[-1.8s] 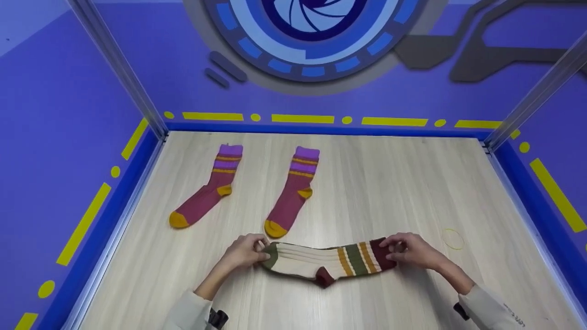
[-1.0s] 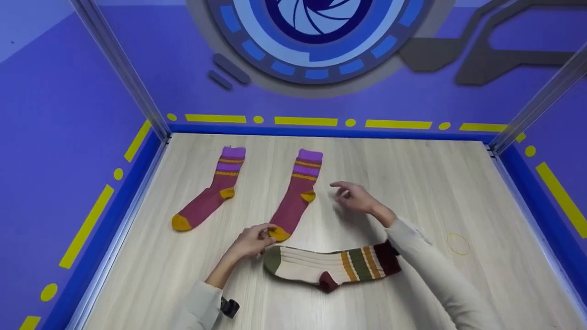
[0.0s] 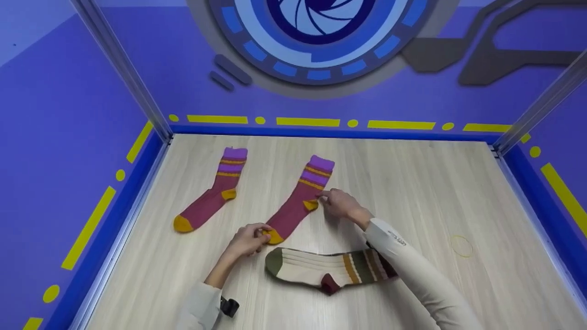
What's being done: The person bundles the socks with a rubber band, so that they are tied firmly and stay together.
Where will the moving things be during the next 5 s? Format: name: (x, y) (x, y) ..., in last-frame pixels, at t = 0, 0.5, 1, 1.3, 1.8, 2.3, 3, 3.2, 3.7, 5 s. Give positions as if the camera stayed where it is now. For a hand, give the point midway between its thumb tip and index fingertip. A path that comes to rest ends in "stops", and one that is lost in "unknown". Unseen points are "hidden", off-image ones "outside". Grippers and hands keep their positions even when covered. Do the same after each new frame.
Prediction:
maroon sock with purple cuff and yellow toe: (302, 200) (303, 216) (303, 217) (303, 217) (303, 218) (304, 220) (310, 220) (313, 221) (322, 233) (332, 268)
left hand: (275, 237) (264, 230) (263, 229) (262, 226) (259, 220) (262, 226) (262, 218) (263, 218) (268, 225) (277, 262)
right hand: (321, 202) (329, 227) (356, 213) (361, 215) (360, 201) (360, 214) (370, 209) (376, 211) (390, 223) (388, 261)

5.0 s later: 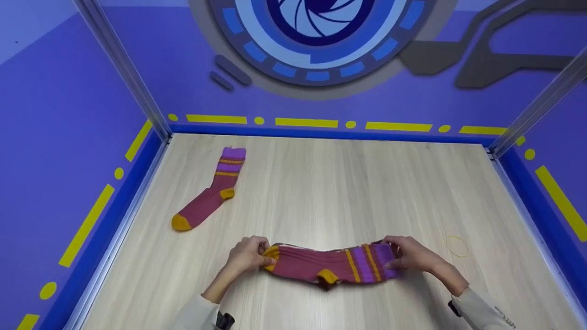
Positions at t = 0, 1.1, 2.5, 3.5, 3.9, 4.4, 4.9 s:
maroon sock with purple cuff and yellow toe: (328, 265) (310, 248) stops
maroon sock with purple cuff and yellow toe: (216, 192) (216, 192) (221, 196) (231, 214) (231, 215) (230, 220) (231, 224)
left hand: (275, 261) (245, 244) (192, 231) stops
right hand: (384, 260) (338, 216) (240, 211) (264, 195) (260, 189) (266, 193) (269, 196)

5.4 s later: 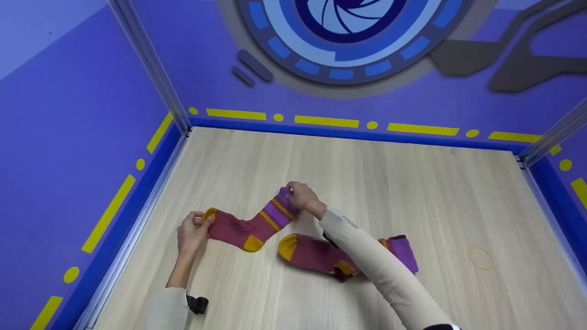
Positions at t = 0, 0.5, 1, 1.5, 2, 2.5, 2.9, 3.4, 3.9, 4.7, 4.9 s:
maroon sock with purple cuff and yellow toe: (251, 231) (257, 212) (283, 196) (315, 201) (332, 219) (347, 242) (345, 257) (345, 257) (345, 254) (333, 235) (334, 236)
left hand: (213, 220) (211, 209) (232, 195) (259, 197) (277, 207) (288, 222) (290, 242) (290, 248) (290, 244) (282, 224) (282, 224)
right hand: (291, 198) (305, 188) (340, 174) (380, 182) (400, 201) (418, 229) (411, 252) (404, 255) (400, 250) (394, 235) (395, 236)

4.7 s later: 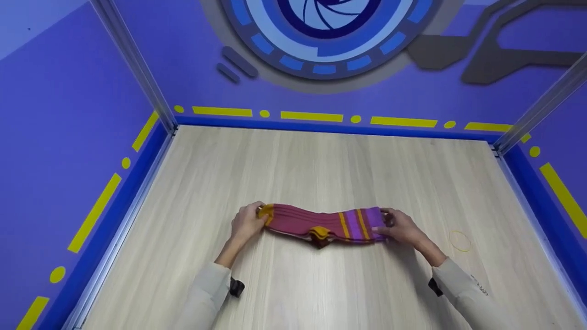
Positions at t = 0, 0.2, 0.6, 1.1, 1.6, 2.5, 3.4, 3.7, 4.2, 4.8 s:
yellow rubber band: (460, 241) (460, 241) (460, 241) (460, 241) (460, 241) (445, 245) (441, 234) (435, 224) (417, 227) (398, 221)
left hand: (271, 216) (271, 217) (270, 217) (270, 218) (271, 217) (358, 218) (363, 229) (365, 228) (365, 226) (372, 224)
right hand: (379, 222) (379, 223) (400, 224) (450, 230) (468, 240) (449, 241) (438, 236) (431, 226) (414, 225) (394, 228)

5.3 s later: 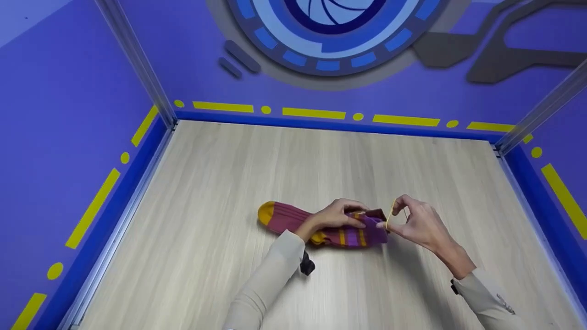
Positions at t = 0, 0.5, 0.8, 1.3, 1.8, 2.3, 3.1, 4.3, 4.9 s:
maroon sock with purple cuff and yellow toe: (321, 232) (323, 232) (323, 233) (323, 234) (323, 235) (323, 235) (328, 235) (333, 237) (334, 238)
yellow rubber band: (393, 214) (391, 218) (384, 220) (370, 220) (368, 221) (367, 221) (364, 217) (372, 220) (366, 222)
left hand: (371, 223) (371, 223) (371, 224) (370, 221) (367, 220) (366, 215) (364, 208) (371, 213) (363, 212)
right hand: (389, 222) (387, 223) (382, 222) (372, 223) (369, 226) (368, 226) (370, 222) (381, 214) (383, 217)

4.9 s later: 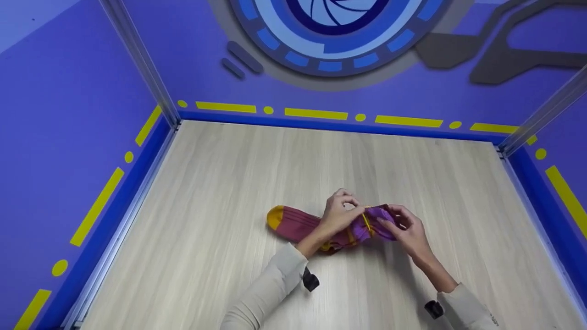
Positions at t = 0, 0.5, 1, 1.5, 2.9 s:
maroon sock with purple cuff and yellow toe: (335, 238) (337, 237) (334, 228) (336, 228) (333, 219)
left hand: (364, 212) (362, 220) (322, 218) (296, 217) (305, 206)
right hand: (384, 218) (390, 220) (395, 221) (399, 224) (387, 215)

